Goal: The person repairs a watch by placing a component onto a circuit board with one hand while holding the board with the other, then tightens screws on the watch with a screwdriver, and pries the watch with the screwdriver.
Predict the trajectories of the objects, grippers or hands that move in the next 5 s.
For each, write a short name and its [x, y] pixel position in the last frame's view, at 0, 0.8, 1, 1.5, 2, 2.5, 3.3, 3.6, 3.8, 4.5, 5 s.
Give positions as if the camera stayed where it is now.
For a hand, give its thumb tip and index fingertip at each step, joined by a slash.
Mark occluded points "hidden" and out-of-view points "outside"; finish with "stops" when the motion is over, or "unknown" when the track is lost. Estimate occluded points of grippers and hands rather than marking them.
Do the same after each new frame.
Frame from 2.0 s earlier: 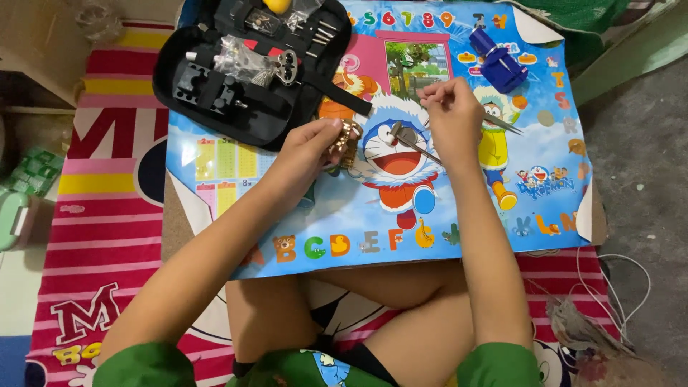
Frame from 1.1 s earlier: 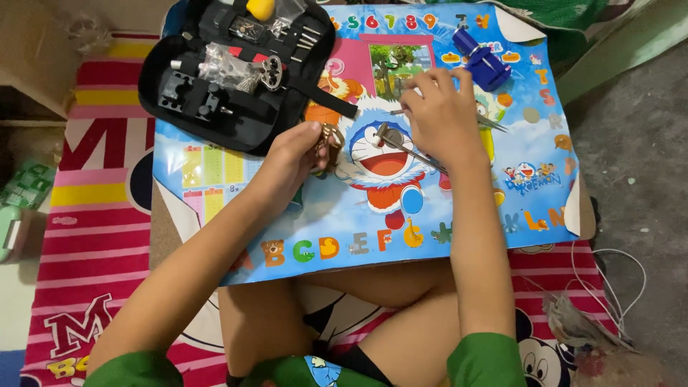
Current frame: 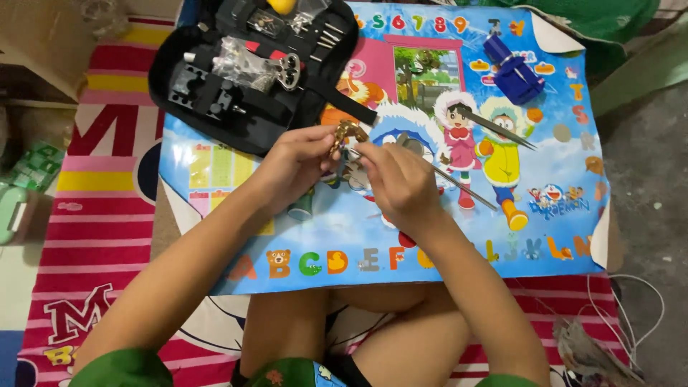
gold metal wristwatch: [346, 140] [345, 143] [346, 143] [349, 144] [349, 145] [350, 146] [350, 155] [346, 157] [349, 158] [355, 160] [362, 164]
small silver screwdriver: [357, 154] [354, 156] [353, 155] [358, 160] [358, 159] [357, 159] [360, 157] hidden hidden hidden [393, 167]
left hand: [331, 136]/[351, 127] [331, 136]/[348, 124] [331, 137]/[348, 125] [334, 141]/[353, 129] [335, 141]/[354, 129] [332, 140]/[353, 131] [340, 144]/[358, 147] [345, 150]/[349, 161] [350, 158]/[353, 165] [356, 165]/[361, 169] [371, 179]/[371, 177]
right hand: [362, 156]/[356, 142] [361, 156]/[355, 148] [360, 156]/[355, 147] [368, 158]/[360, 135] [369, 158]/[363, 131] [363, 160]/[363, 135] [359, 159]/[360, 146] [358, 166]/[360, 166] [364, 169]/[360, 172] [370, 160]/[369, 176] [358, 168]/[389, 175]

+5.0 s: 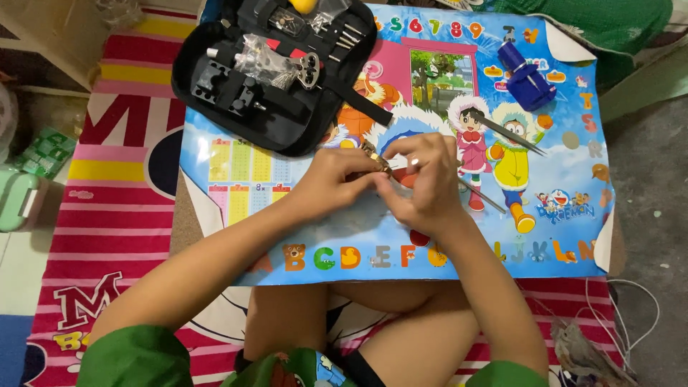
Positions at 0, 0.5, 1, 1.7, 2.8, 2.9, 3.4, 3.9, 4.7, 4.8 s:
gold metal wristwatch: [377, 161] [373, 153] [375, 145] [384, 151] stops
small silver screwdriver: [410, 164] hidden hidden hidden [463, 113] [475, 113] [490, 113] [471, 120] [439, 132] [431, 135]
left hand: [385, 176]/[384, 175] [378, 173]/[380, 169] [382, 168]/[377, 166] [390, 177]/[387, 170] [375, 174]/[392, 161] [375, 174]/[392, 162] [377, 169]/[374, 148] [382, 172]/[371, 159] [386, 164]/[389, 157] [376, 156]/[382, 150]
right hand: [374, 165]/[406, 172] [373, 152]/[385, 175] [384, 152]/[387, 158] [448, 133]/[476, 131] [439, 139]/[458, 133] [446, 136]/[466, 131] [457, 122]/[482, 126] [391, 175]/[426, 158] [393, 164]/[431, 152] [403, 147]/[428, 153]

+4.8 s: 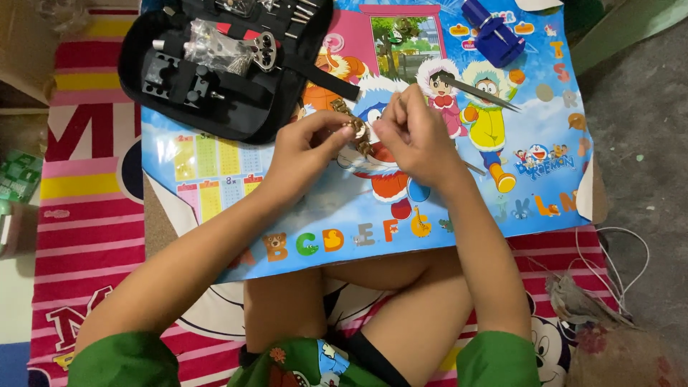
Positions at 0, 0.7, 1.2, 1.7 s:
small silver screwdriver: [400, 106] [349, 137] stops
left hand: [349, 135]/[354, 128] [336, 118]/[342, 112] [335, 118]/[347, 114] [329, 119]/[340, 117]
right hand: [374, 122]/[401, 125] [354, 142]/[362, 156] [354, 143]/[358, 154] [356, 142]/[354, 153]

